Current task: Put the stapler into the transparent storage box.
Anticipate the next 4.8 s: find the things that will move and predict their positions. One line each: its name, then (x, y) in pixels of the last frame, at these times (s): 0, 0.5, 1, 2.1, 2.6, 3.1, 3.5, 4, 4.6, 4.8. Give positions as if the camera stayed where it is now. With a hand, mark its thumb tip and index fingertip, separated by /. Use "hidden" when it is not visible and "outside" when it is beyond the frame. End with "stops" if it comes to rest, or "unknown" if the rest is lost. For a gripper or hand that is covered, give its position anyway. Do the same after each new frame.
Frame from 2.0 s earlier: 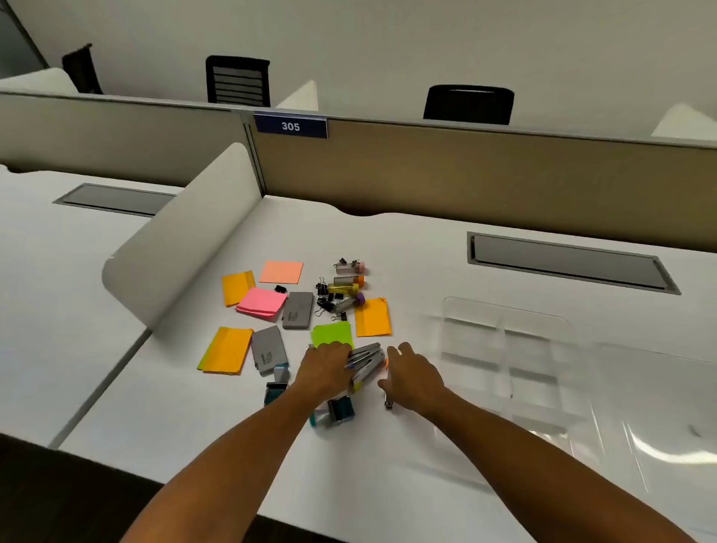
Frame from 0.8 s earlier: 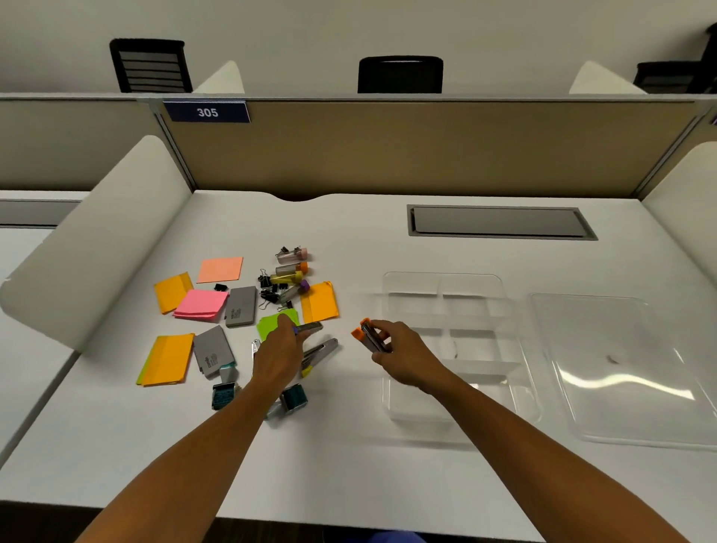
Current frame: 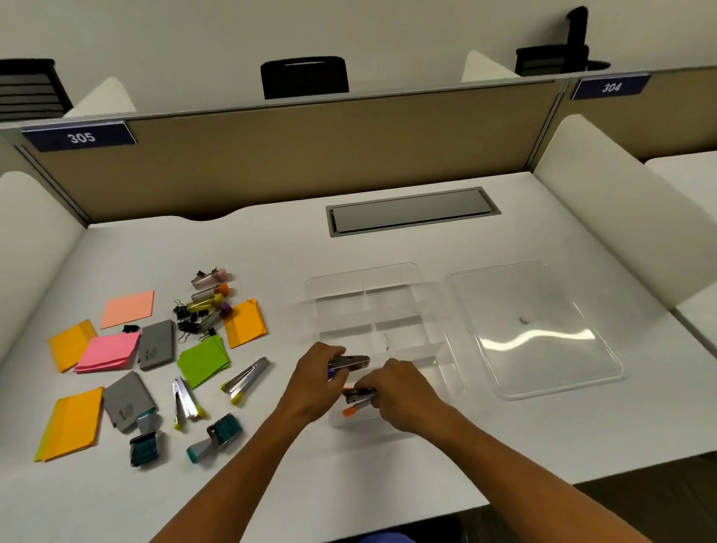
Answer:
purple-tipped stapler: (348, 363) (349, 377) (351, 386) (351, 388) (351, 388) (348, 386) (350, 386) (354, 382) (343, 397) (352, 405)
left hand: (346, 368)/(344, 347) (355, 376)/(355, 361) (351, 395)/(353, 372) (353, 397)/(351, 379) (350, 396)/(348, 368) (346, 398)/(344, 371) (345, 399)/(343, 376) (346, 394)/(345, 372) (337, 385)/(330, 364) (293, 387)/(291, 365)
right hand: (367, 397)/(353, 381) (370, 396)/(359, 389) (367, 398)/(355, 389) (366, 398)/(359, 386) (358, 392)/(353, 375) (361, 395)/(362, 391) (348, 400)/(354, 393) (354, 411)/(355, 405) (335, 359)/(335, 364) (296, 365)/(292, 364)

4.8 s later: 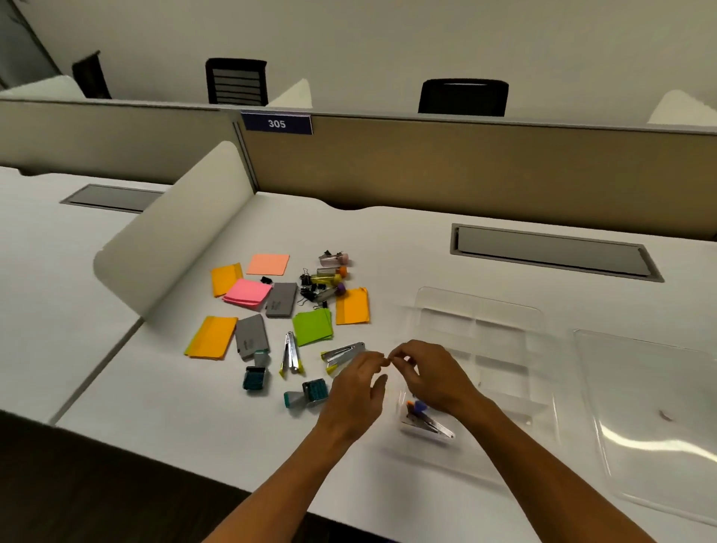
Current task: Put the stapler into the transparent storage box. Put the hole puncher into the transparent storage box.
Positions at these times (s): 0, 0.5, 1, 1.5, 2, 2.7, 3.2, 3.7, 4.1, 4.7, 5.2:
yellow-tipped stapler: (291, 355) (294, 349) (297, 342) (300, 336) (374, 338) (447, 407) (435, 420) (430, 417) stops
yellow-tipped stapler: (342, 357) (342, 357) (336, 368) (346, 354) (403, 334) (449, 373) (447, 395) (421, 405) (425, 400) (432, 393) (432, 393)
teal and gray stamp: (308, 394) (308, 394) (308, 394) (308, 394) (308, 394) (308, 394) (308, 394) (308, 394) (308, 394) (308, 394) (297, 412)
left hand: (384, 378)/(388, 358) (302, 354)/(294, 332) (309, 354)/(295, 329) (297, 347)/(301, 333) (367, 346)/(372, 328) (438, 414)/(455, 397) (439, 401)/(443, 394) (411, 383)/(415, 379) (354, 376)/(357, 371) (277, 381)/(247, 359) (268, 382)/(249, 364)
right hand: (393, 359)/(388, 357) (338, 367)/(327, 341) (345, 370)/(338, 351) (343, 360)/(346, 346) (394, 337)/(401, 328) (444, 385)/(447, 369) (442, 402)/(432, 388) (428, 410)/(416, 382) (374, 379)/(364, 367) (293, 410)/(283, 374) (311, 411)/(296, 399)

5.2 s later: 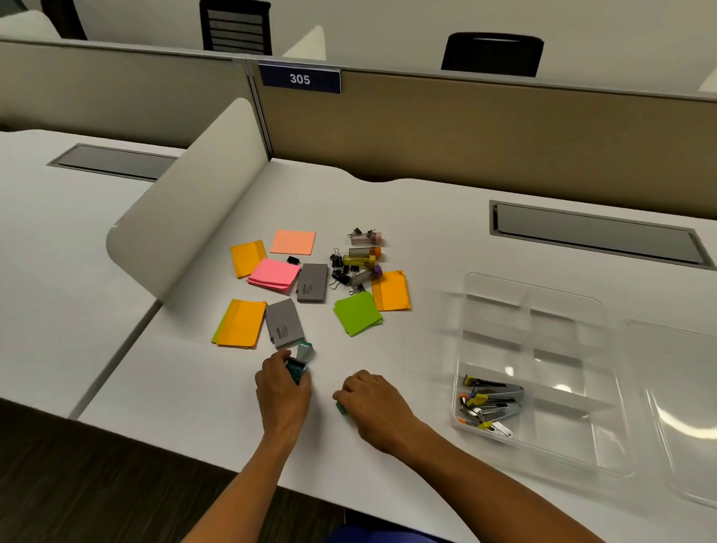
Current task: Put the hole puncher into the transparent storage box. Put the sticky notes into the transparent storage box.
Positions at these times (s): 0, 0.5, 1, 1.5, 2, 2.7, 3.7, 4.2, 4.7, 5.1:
teal and gray stamp: (298, 363) (360, 361) (504, 371) (570, 403) (573, 401) (572, 417) stops
teal and gray stamp: (343, 406) (453, 377) (610, 430) (593, 441) (577, 447) (583, 448) stops
left hand: (309, 374)/(288, 354) (375, 376)/(356, 347) (513, 391)/(502, 354) (576, 421)/(572, 382) (577, 422)/(580, 382) (579, 418)/(580, 382) (386, 351)/(376, 332) (310, 330)/(279, 308) (311, 331)/(279, 303) (307, 341)/(279, 302)
right hand: (360, 406)/(342, 393) (461, 378)/(459, 352) (624, 447)/(618, 422) (602, 450)/(596, 420) (591, 447)/(586, 414) (609, 436)/(593, 417) (443, 369)/(436, 354) (345, 322)/(345, 301) (318, 301)/(311, 275) (294, 296)/(314, 261)

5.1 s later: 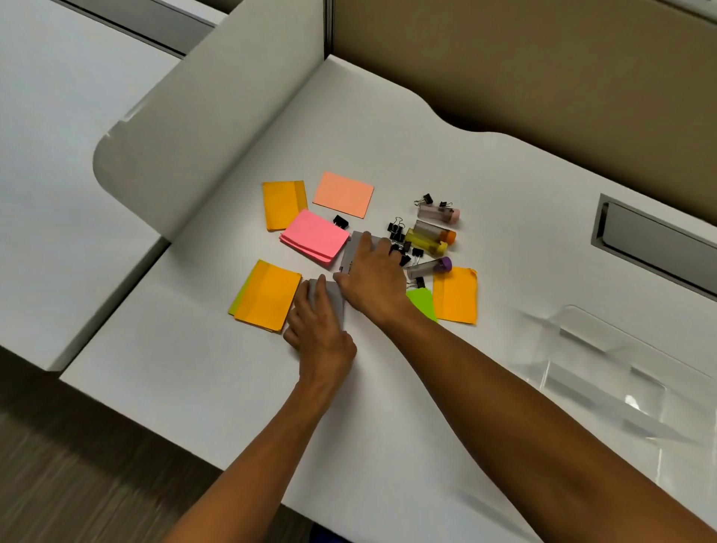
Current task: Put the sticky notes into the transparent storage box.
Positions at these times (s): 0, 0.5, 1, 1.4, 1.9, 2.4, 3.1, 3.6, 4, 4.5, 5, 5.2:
flat gray case: (328, 302) (316, 309) (347, 313) (457, 349) (654, 427) (706, 474) (663, 473) (681, 490) hidden hidden hidden hidden
flat gray case: (357, 253) (350, 265) (395, 289) (534, 330) outside outside outside (710, 458) (699, 451) (647, 442) (614, 441) (623, 450)
left hand: (343, 335)/(318, 280) (337, 334)/(297, 289) (368, 337)/(329, 285) (466, 377)/(444, 312) (619, 447)/(636, 382) (660, 477)/(701, 441) (631, 477)/(660, 442) (698, 450)/(706, 425) outside (660, 485)/(683, 448) (623, 470)/(652, 442) (645, 481)/(675, 446)
right hand: (337, 275)/(370, 233) (344, 299)/(370, 249) (387, 326)/(419, 285) (531, 385)/(559, 335) (712, 476)/outside outside outside outside outside outside outside outside

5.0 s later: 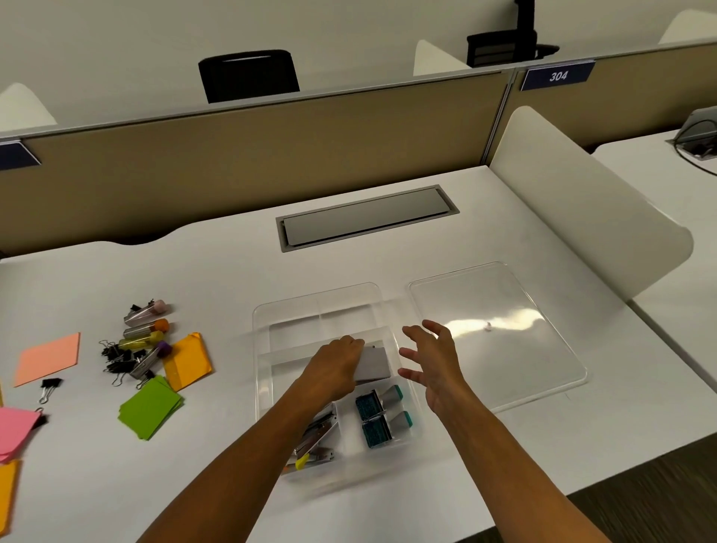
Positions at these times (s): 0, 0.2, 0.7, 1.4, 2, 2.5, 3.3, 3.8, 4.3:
orange sticky notes with lime underside: (8, 495) (8, 495) (8, 495) (8, 495) (8, 495) (6, 494) (1, 507) (51, 480) (197, 386)
green sticky notes: (150, 408) (150, 408) (150, 408) (150, 408) (150, 408) (146, 406) (153, 421) (186, 389) (292, 327)
left hand: (358, 382)/(363, 349) (361, 378)/(365, 341) (300, 378)/(286, 349) (179, 412)/(157, 393) (31, 483)/(4, 478) (13, 507)/outside outside (50, 478)/(20, 480) (191, 390)/(174, 368)
right hand: (405, 329)/(419, 320) (397, 331)/(406, 321) (305, 353)/(308, 338) (200, 386)/(203, 374) (152, 406)/(169, 378) (137, 429)/(160, 371) (155, 430)/(168, 408) (183, 397)/(199, 378) (289, 336)/(294, 324)

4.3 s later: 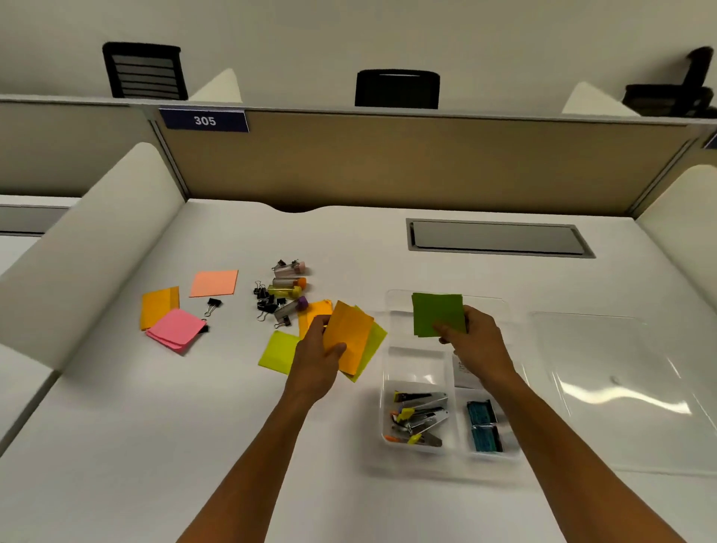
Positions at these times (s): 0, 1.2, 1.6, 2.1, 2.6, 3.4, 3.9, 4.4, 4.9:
orange sticky notes with lime underside: (351, 338) (425, 366) (416, 363) stops
green sticky notes: (438, 315) (465, 338) (437, 343) (415, 365) (408, 366) stops
lime yellow sticky notes: (280, 352) (280, 352) (280, 352) (280, 352) (298, 344) (297, 350) (291, 356) (302, 340) (346, 336)
orange sticky notes: (315, 316) (315, 316) (315, 316) (315, 316) (315, 316) (317, 318) (323, 323) (337, 304) (404, 318)
left hand: (344, 340)/(331, 318) (403, 356)/(424, 345) (397, 346)/(406, 334) (346, 355)/(349, 336) (305, 346)/(293, 325) (301, 362)/(265, 330) (279, 355)/(264, 334) (283, 336)/(281, 335) (335, 328)/(331, 323)
right hand: (436, 322)/(440, 313) (471, 342)/(472, 336) (451, 347)/(450, 332) (439, 358)/(424, 350) (375, 330)/(375, 317) (307, 332)/(337, 311) (321, 341)/(342, 325) (350, 316)/(353, 321) (428, 325)/(429, 316)

